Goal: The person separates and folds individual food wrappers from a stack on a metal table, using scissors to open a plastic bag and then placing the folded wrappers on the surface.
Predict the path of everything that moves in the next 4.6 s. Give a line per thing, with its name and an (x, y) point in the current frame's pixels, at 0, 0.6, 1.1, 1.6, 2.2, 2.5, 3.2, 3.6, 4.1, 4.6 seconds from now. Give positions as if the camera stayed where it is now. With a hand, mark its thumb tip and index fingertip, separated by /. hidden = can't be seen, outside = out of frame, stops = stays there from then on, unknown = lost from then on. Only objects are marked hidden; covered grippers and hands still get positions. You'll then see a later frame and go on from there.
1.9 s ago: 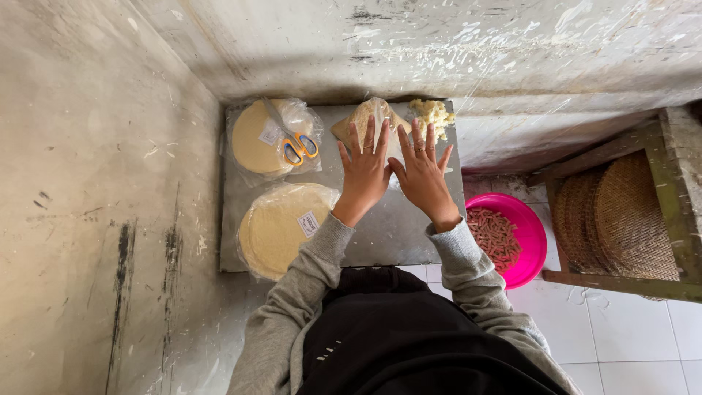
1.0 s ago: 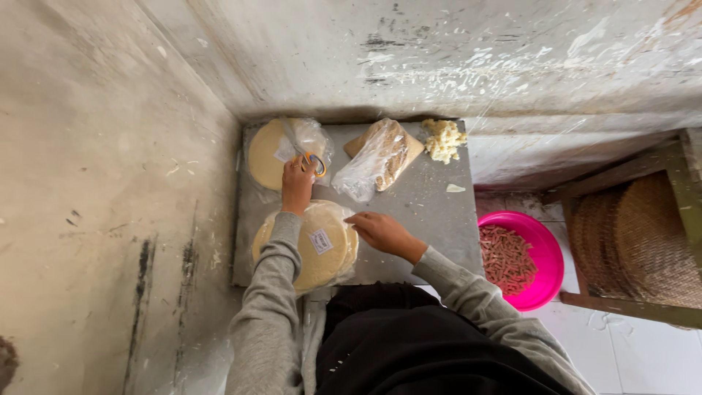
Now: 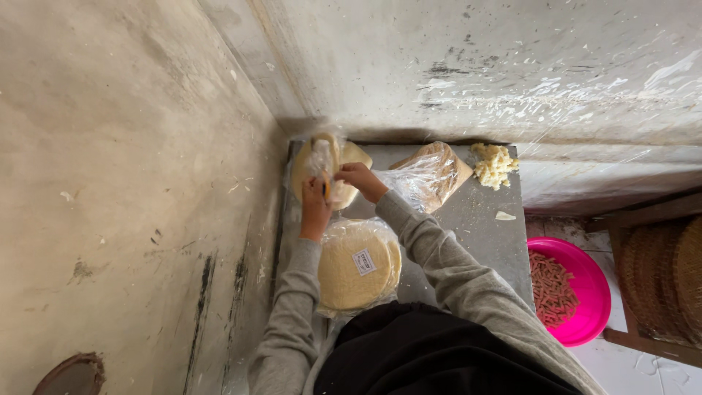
orange-handled scissors: (326, 179) (313, 172) (345, 194) stops
opened plastic bag of round wrappers: (349, 170) (353, 154) (401, 236) (409, 238) (417, 240) (419, 237) (395, 235) (399, 239) stops
small labelled pack of round wrappers: (316, 167) (305, 172) (324, 185) stops
left hand: (330, 198)/(323, 176) (321, 198)/(321, 180) (386, 210)/(373, 193) (387, 227)/(373, 224) (397, 231)/(389, 229) (425, 231)/(424, 222) (378, 223)/(368, 213) (378, 228)/(376, 224) stops
right hand: (333, 175)/(330, 176) (352, 166)/(357, 160) (434, 249)/(421, 243) (457, 241)/(465, 232) (462, 255)/(461, 244) (466, 243)/(454, 232) (424, 232)/(419, 227) (428, 225)/(424, 220) (406, 223)/(404, 217) (415, 222)/(415, 226)

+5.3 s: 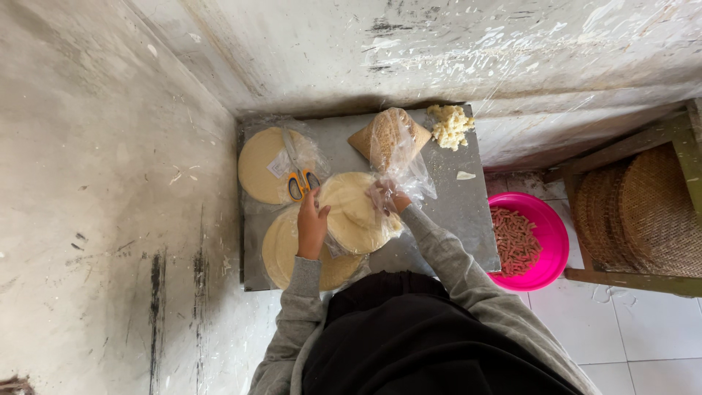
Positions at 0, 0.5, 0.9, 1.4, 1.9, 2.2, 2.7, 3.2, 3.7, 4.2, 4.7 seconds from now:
opened plastic bag of round wrappers: (356, 212) (355, 213) (355, 212) (356, 216) (340, 214) (318, 224) (302, 243) (301, 243) (304, 241) stops
stack of triangular wrapper pieces: hidden hidden hidden hidden (406, 219) (429, 218) (421, 222) (419, 225) (420, 229) (421, 229) (416, 225)
left hand: (330, 207)/(317, 189) (328, 209)/(304, 187) (325, 208)/(304, 186) (327, 206)/(307, 191) (316, 209)/(308, 206) (291, 221)/(283, 221) (273, 246)/(268, 243) (275, 243)/(247, 239) (358, 225)/(368, 214) (358, 220)/(374, 209) (359, 225)/(364, 223)
right hand: (368, 191)/(368, 190) (365, 204)/(370, 176) (370, 210)/(372, 184) (374, 219)/(382, 189) (407, 214)/(408, 199) (427, 215)/(425, 196) (418, 217)/(408, 197) (426, 212)/(421, 206) (434, 221)/(418, 209) (428, 228)/(413, 208) (430, 210)/(434, 185)

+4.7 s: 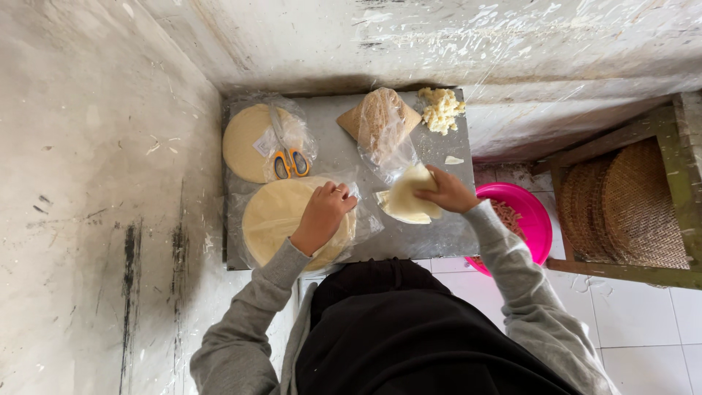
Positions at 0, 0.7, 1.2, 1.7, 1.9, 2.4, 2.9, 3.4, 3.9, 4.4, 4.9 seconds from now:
opened plastic bag of round wrappers: (290, 221) (283, 228) (289, 231) (287, 235) (286, 236) (287, 237) (293, 231) (290, 246) (257, 185) (267, 151) (267, 151)
large bagged stack of round wrappers: (322, 244) (322, 244) (322, 244) (322, 244) (322, 244) (322, 244) (322, 244) (282, 270) (234, 207) hidden hidden
small bunch of wrapper pieces: (414, 191) (284, 225) (281, 230) (281, 230) (281, 230) hidden hidden hidden hidden hidden hidden
left hand: (345, 207)/(351, 205) (343, 235)/(333, 209) (335, 247)/(329, 232) (318, 256)/(303, 241) (303, 285)/(291, 262) (272, 254)/(275, 249) (260, 274)/(252, 269) (284, 277)/(272, 276) (244, 218)/(219, 210) (246, 194)/(221, 199) (397, 191)/(367, 168)
right hand: (417, 194)/(421, 170) (325, 228)/(313, 223) (375, 200)/(381, 192) (312, 245)/(300, 223) (311, 271)/(293, 235) (288, 266)/(277, 235) (307, 204)/(311, 199) (321, 241)/(334, 216) (302, 184)/(311, 169) (390, 196)/(389, 190) (410, 178)/(419, 165)

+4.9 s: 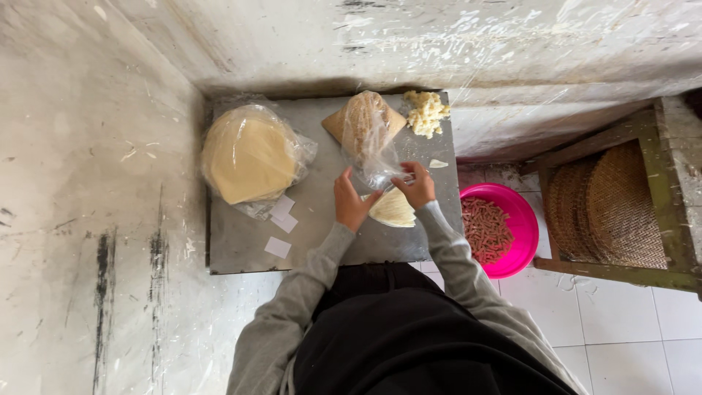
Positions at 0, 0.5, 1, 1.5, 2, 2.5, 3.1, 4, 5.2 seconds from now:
left hand: (381, 191)/(350, 169) (397, 176)/(369, 149) (379, 157)/(357, 147) (373, 162)/(347, 150) (367, 168)/(354, 156) (370, 157)/(369, 157) (332, 147)/(331, 144) (332, 152)/(329, 157) (321, 113)/(323, 126)
right hand: (394, 178)/(403, 166) (386, 153)/(397, 155) (388, 155)/(395, 140) (386, 163)/(393, 146) (393, 168)/(393, 159) (390, 153)/(379, 155) (402, 146)/(396, 143) (382, 175)/(391, 151) (396, 96)/(394, 103)

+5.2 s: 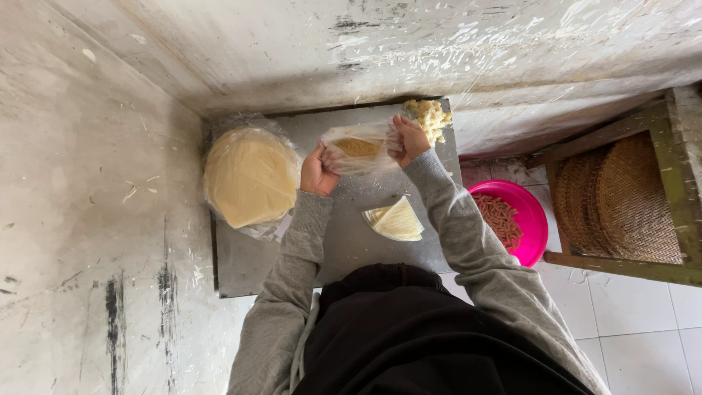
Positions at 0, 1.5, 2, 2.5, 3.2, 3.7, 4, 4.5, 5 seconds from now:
plastic bag of brown filling: (359, 148) (352, 147) (352, 157) (353, 152) (350, 127) (351, 129) (351, 135) stops
left hand: (320, 138)/(322, 151) (336, 141)/(340, 129) (348, 167)/(350, 151) (350, 163)/(351, 149) (343, 130)/(341, 115) (348, 136)/(347, 122) (343, 167)/(332, 166) (334, 177)/(325, 179) (347, 185)/(321, 171)
right hand: (396, 116)/(394, 124) (373, 134)/(373, 137) (376, 153)/(376, 155) (377, 152)/(376, 152) (373, 126)/(370, 127) (368, 123)/(368, 125) (380, 142)/(380, 140) (379, 159)/(379, 158) (376, 174)/(394, 156)

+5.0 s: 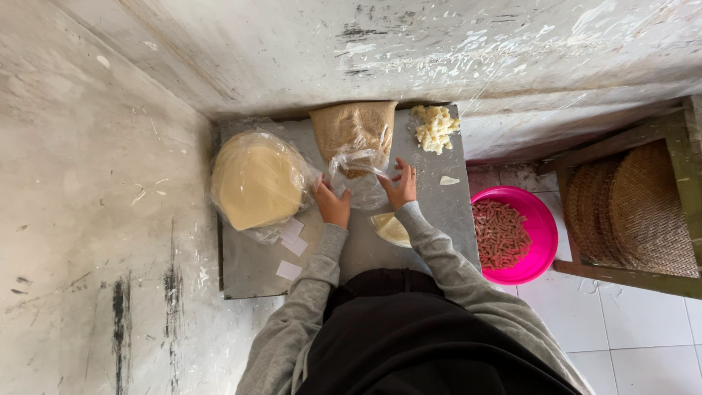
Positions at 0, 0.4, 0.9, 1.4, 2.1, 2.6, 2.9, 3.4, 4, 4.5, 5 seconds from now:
left hand: (350, 189)/(324, 174) (340, 184)/(327, 180) (342, 190)/(328, 186) (347, 180)/(314, 172) (349, 212)/(329, 202) (341, 167)/(335, 162) (337, 148)/(331, 150) (329, 210)/(328, 207) (393, 237)/(379, 221) (393, 233)/(382, 216) (384, 250)/(366, 235)
right hand: (379, 178)/(397, 160) (383, 180)/(387, 163) (389, 176)/(390, 168) (361, 147)/(344, 130) (375, 190)/(351, 175) (384, 165)/(383, 165) (388, 153)/(396, 147) (416, 197)/(418, 189) (408, 235)/(417, 221) (418, 229)/(423, 212) (415, 226)/(418, 211)

